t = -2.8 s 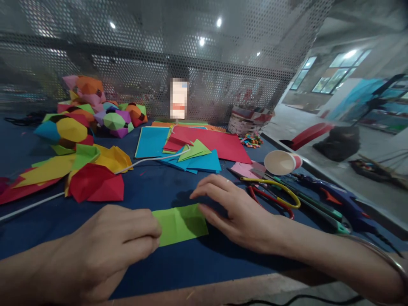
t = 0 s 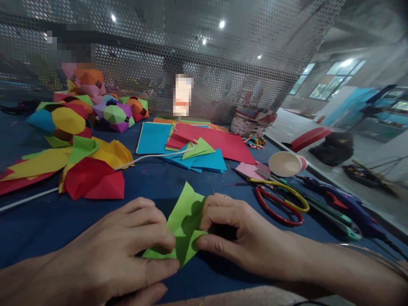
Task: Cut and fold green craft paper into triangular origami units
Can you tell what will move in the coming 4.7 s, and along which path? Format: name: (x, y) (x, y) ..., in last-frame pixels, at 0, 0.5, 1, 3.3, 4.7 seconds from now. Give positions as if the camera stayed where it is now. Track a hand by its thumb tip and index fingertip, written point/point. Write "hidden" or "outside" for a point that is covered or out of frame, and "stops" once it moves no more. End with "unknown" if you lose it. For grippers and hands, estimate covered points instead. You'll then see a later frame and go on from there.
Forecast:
right hand: (193, 244)/(206, 247) (189, 235)/(208, 239) (190, 234)/(206, 238) (211, 227)/(208, 230) (207, 294)/(200, 295)

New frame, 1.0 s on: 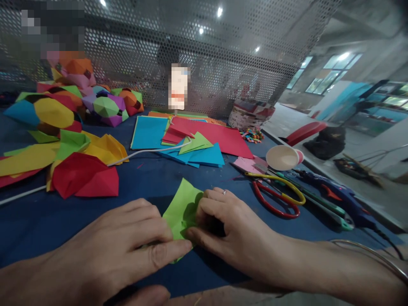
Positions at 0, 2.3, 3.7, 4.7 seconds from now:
right hand: (188, 230)/(204, 234) (209, 222)/(207, 225) (206, 290)/(199, 290) (206, 287)/(181, 283)

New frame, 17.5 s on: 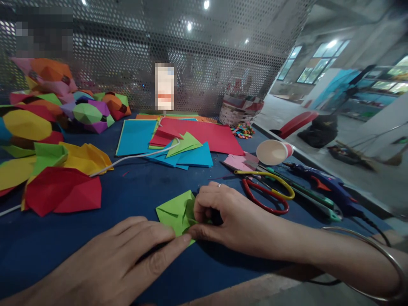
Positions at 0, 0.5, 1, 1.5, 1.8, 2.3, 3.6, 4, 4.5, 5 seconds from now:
green square origami paper: (177, 217) (180, 218) (183, 219) (182, 219) (181, 219) (177, 221) (153, 165) (163, 157) (163, 155) (164, 161)
right hand: (187, 238)/(204, 227) (185, 241)/(201, 224) (196, 237)/(202, 208) (208, 227)/(202, 207) (203, 230)/(200, 207) (192, 233)/(189, 199) (156, 168)/(168, 176) (165, 161)/(177, 172) (168, 158)/(172, 168) (164, 170)/(167, 171)

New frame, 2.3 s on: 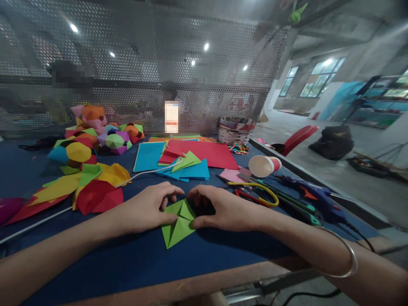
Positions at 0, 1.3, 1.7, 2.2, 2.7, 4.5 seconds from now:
green square origami paper: (178, 221) (161, 178) (169, 172) (169, 170) (169, 175) (167, 181)
left hand: (176, 218)/(185, 196) (146, 160)/(145, 152) (163, 194)/(167, 178) (161, 190)/(156, 184) (155, 181)/(155, 176) (156, 181)/(160, 185)
right hand: (189, 230)/(188, 205) (164, 180)/(172, 186) (170, 174)/(179, 183) (172, 173)/(175, 180) (169, 181)/(171, 182) unknown

